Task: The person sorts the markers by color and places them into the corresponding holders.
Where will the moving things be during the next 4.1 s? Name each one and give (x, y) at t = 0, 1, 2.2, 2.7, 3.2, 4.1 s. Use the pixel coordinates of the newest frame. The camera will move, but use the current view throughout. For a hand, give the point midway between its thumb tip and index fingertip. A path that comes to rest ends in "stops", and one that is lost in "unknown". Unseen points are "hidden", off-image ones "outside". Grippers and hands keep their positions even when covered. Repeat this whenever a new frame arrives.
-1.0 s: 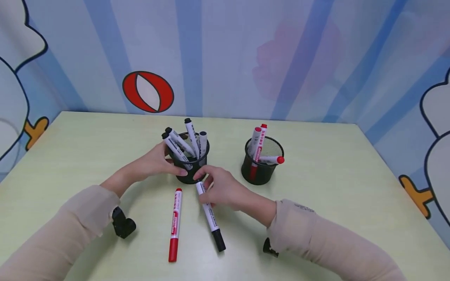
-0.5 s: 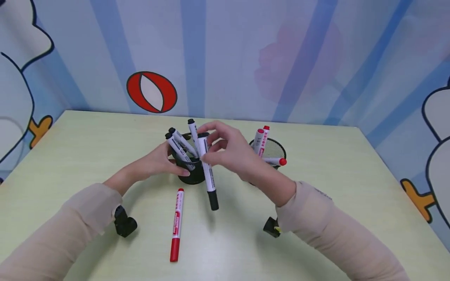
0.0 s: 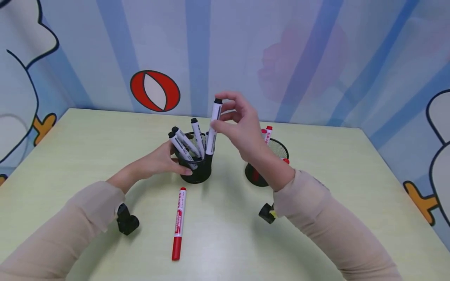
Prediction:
white marker with black cap: (212, 134) (209, 141) (202, 156) (202, 155) (201, 149) (198, 149)
left hand: (193, 154) (193, 153) (193, 154) (193, 154) (192, 154) (177, 168)
right hand: (215, 112) (211, 124) (203, 143) (202, 142) (209, 138) (253, 119)

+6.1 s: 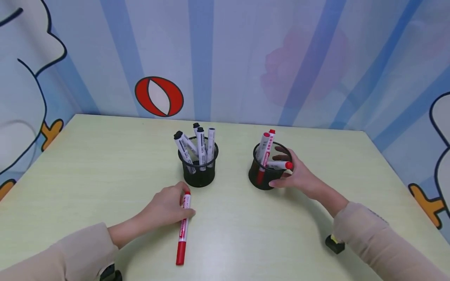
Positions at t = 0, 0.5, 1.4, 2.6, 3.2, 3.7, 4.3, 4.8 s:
white marker with red cap: (184, 227) (183, 228) (188, 225) (216, 190) (236, 171) (246, 152) (257, 140) (256, 132)
left hand: (195, 198) (199, 199) (204, 196) (228, 164) (244, 145) (252, 131) (262, 119) (259, 113)

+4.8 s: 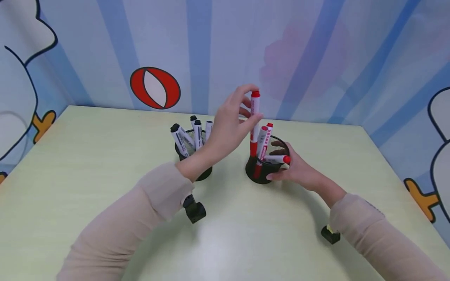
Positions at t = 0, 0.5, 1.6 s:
white marker with red cap: (255, 126) (259, 132) (258, 152)
left hand: (258, 106) (262, 112) (260, 137)

